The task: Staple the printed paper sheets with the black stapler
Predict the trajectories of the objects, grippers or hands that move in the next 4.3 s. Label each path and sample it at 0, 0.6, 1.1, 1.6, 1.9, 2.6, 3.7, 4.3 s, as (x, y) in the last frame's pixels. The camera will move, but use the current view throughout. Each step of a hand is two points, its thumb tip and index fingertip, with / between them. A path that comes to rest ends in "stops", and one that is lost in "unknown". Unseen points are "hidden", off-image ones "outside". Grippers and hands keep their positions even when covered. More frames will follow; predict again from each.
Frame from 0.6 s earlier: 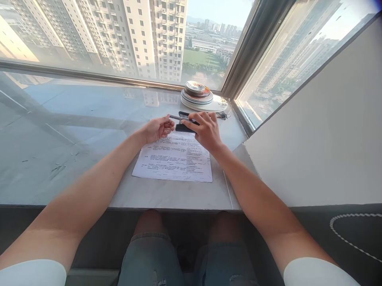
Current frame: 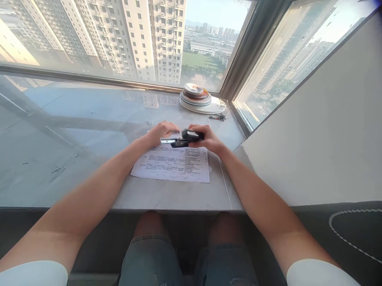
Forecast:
black stapler: (187, 139) (180, 152) (181, 153) (183, 154) (183, 154) (183, 154) (183, 154) (188, 137)
small strip of staples: hidden (178, 136) (179, 139) (179, 139) (181, 139) (189, 134) (217, 127) (217, 127)
left hand: (174, 132)/(180, 134) (175, 134)/(181, 135) (176, 135)/(177, 137) (176, 136)/(178, 137) (176, 136)/(177, 138) (174, 136)/(177, 137) (154, 126)/(156, 125) (178, 128)/(175, 127)
right hand: (188, 145)/(188, 140) (181, 158)/(184, 152) (182, 159)/(185, 153) (187, 129)/(184, 132) (183, 142)/(183, 142) (188, 136)/(187, 135) (189, 140)/(184, 137) (189, 134)/(189, 132)

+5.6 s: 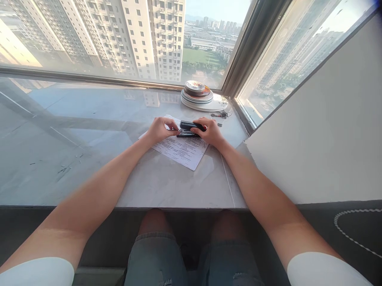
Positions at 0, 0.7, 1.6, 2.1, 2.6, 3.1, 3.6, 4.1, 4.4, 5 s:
black stapler: (190, 130) (191, 129) (196, 125) (191, 131) (185, 138) (198, 151) stops
left hand: (181, 133)/(179, 131) (180, 133)/(180, 131) (176, 130)/(175, 129) (185, 139)/(182, 130) (177, 138)/(179, 131) (165, 107)/(170, 120) (162, 105)/(169, 119) (165, 108)/(169, 120) (169, 111)/(171, 123) (175, 121)/(176, 127)
right hand: (189, 129)/(190, 127) (191, 128)/(192, 124) (196, 122)/(196, 119) (190, 128)/(188, 126) (185, 136)/(183, 133) (205, 144)/(196, 144) (196, 132)/(197, 127) (201, 128)/(206, 124) (195, 129)/(202, 122) (189, 133)/(186, 121)

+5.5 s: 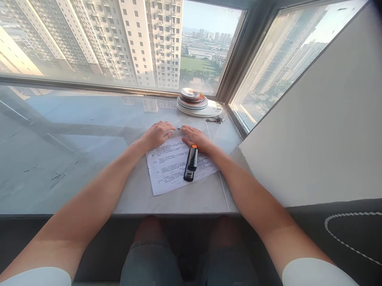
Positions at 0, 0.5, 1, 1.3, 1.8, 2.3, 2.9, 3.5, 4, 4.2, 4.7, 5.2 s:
black stapler: (191, 163) (191, 163) (191, 163) (191, 163) (191, 163) (184, 161) (194, 127) (191, 129) stops
small strip of staples: (179, 128) (172, 128) (162, 128) (156, 129) (147, 129) stops
left hand: (172, 133)/(177, 130) (168, 133)/(173, 132) (158, 127)/(159, 130) (149, 128)/(150, 131) (173, 138)/(176, 133) (172, 136)/(172, 137) (170, 135)/(172, 137) (173, 136)/(177, 138) (172, 137)/(178, 137) (172, 137)/(181, 138) stops
right hand: (182, 139)/(178, 130) (183, 137)/(179, 132) (188, 134)/(183, 130) (192, 133)/(187, 127) (192, 131)/(182, 126) (191, 167)/(181, 158) (194, 127)/(195, 120) (193, 127)/(187, 121) (190, 126)/(185, 125) (193, 124)/(186, 127) (192, 125)/(186, 127) (189, 126)/(187, 127)

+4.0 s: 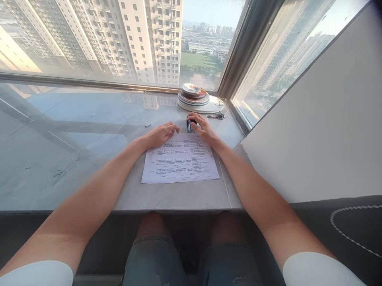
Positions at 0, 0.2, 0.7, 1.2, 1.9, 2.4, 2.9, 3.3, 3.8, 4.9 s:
black stapler: (191, 125) (190, 124) (188, 125) (189, 125) (185, 127) (183, 129) (181, 129) (181, 129) (182, 130) (183, 132)
left hand: (172, 133)/(179, 134) (172, 134)/(182, 135) (173, 134)/(184, 134) (173, 134)/(184, 135) (176, 137)/(180, 136) (176, 137)/(174, 136) (176, 137)/(177, 122) (177, 136)/(179, 123) (180, 133)/(188, 125) (183, 133)/(191, 127)
right hand: (190, 122)/(186, 122) (194, 120)/(186, 123) (193, 121)/(187, 123) (190, 122)/(188, 124) (188, 126)/(185, 128) (189, 127)/(186, 130) (190, 128)/(185, 129) (193, 136)/(194, 135) stops

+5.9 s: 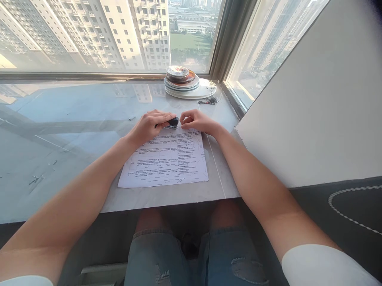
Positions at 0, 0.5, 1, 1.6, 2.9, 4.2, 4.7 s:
printed paper sheets: (164, 157) (165, 158) (165, 157) (166, 158) (169, 166) (172, 169) (172, 170)
left hand: (172, 123)/(178, 120) (172, 123)/(179, 121) (173, 123)/(179, 123) (171, 123)/(180, 123) (173, 131)/(173, 134) (173, 133)/(173, 136) (175, 135)/(175, 136)
right hand: (181, 129)/(184, 126) (182, 128)/(184, 126) (182, 128)/(184, 126) (182, 128)/(184, 126) (181, 132)/(180, 130) stops

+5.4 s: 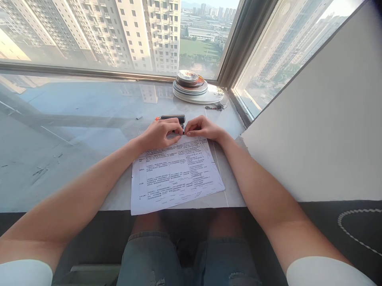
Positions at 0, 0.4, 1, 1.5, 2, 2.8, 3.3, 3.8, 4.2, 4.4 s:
black stapler: (173, 121) (173, 121) (173, 121) (173, 121) (168, 122) (189, 117) (193, 116) (204, 102) (185, 116) (184, 117)
printed paper sheets: (175, 172) (175, 172) (175, 172) (175, 171) (173, 172) (171, 160) (172, 160) (173, 150) stops
left hand: (179, 137)/(180, 137) (178, 137)/(180, 137) (179, 135)/(179, 136) (170, 120)/(170, 124) (183, 152)/(188, 150) (181, 148)/(188, 148) (180, 146)/(188, 147) (179, 143)/(187, 136) (166, 130)/(173, 124) (161, 123)/(166, 117)
right hand: (186, 136)/(186, 136) (186, 135)/(185, 135) (186, 136)/(185, 135) (185, 132)/(189, 136) (177, 126)/(173, 116) (187, 112)/(192, 112) (187, 117)/(189, 111) (197, 105)/(203, 91) (182, 118)/(181, 101) (181, 121)/(179, 105)

